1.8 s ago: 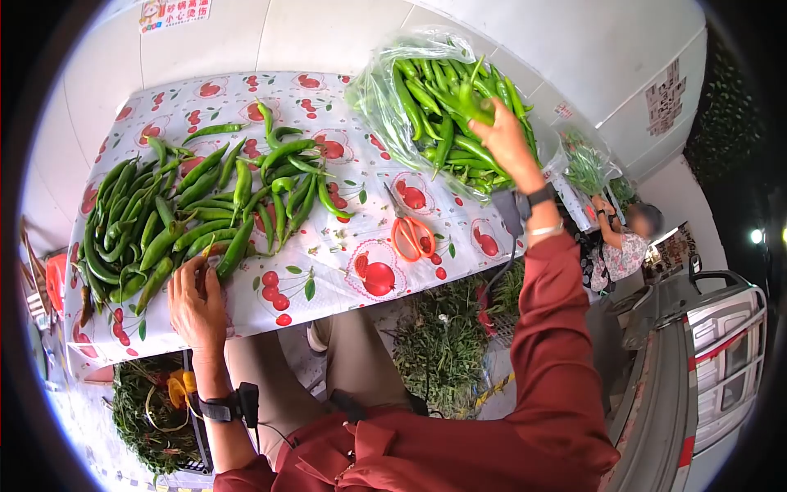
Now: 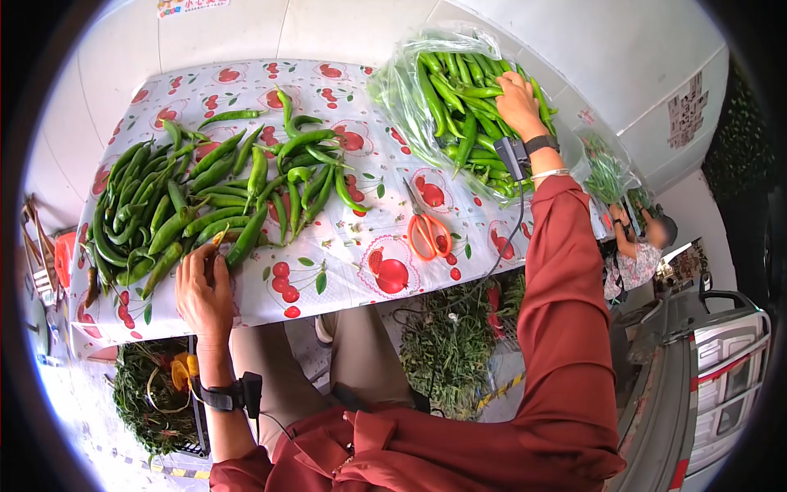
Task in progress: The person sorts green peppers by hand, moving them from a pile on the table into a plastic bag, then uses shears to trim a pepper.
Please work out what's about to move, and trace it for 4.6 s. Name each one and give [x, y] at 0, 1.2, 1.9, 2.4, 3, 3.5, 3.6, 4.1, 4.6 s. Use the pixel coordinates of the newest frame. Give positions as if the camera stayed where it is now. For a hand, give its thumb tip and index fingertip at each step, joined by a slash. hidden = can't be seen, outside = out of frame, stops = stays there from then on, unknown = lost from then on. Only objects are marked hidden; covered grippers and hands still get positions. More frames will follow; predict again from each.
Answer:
loose cluster of green peppers: [311, 183] [311, 183] [315, 180] [342, 195] stops
bunch of three green peppers: [304, 139] [304, 139] [304, 139] [304, 139] [297, 151] [337, 101] [359, 95] [483, 85] [485, 66]
right hand: [501, 97]/[498, 80] [459, 77]/[455, 66] [319, 158]/[315, 129] [365, 190]/[364, 176] [304, 174]/[306, 140] [332, 109]/[331, 111] [352, 101]/[344, 103] [489, 100]/[501, 77] [501, 69]/[494, 59]

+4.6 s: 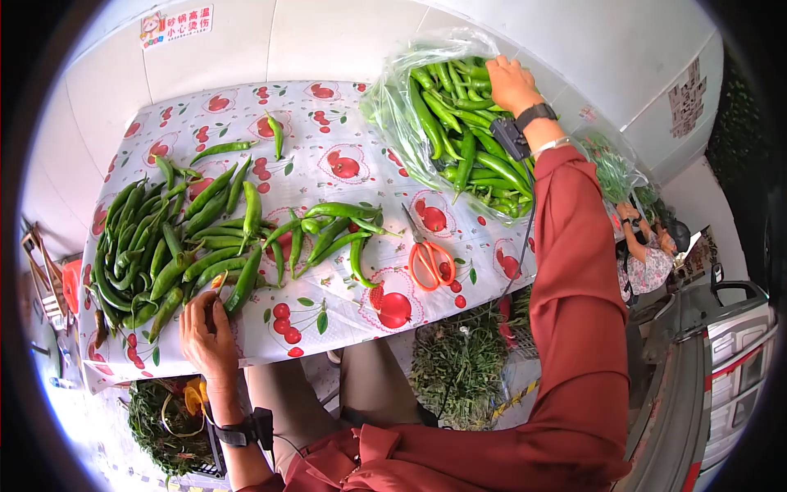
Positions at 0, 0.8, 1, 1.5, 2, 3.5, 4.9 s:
bunch of three green peppers: [480, 77] [471, 95] [479, 90] stops
small light green pepper: [277, 134] [277, 134] [277, 134] [277, 134] [277, 123] [400, 102] hidden
long slender green pepper: [221, 149] [221, 149] [221, 149] [221, 149] [221, 149] [375, 122] hidden
right hand: [497, 79]/[489, 69] [498, 100]/[472, 72] [492, 95]/[472, 71] [313, 144]/[302, 135] [288, 129]/[291, 122] [404, 135]/[403, 138] [526, 94]/[522, 86]

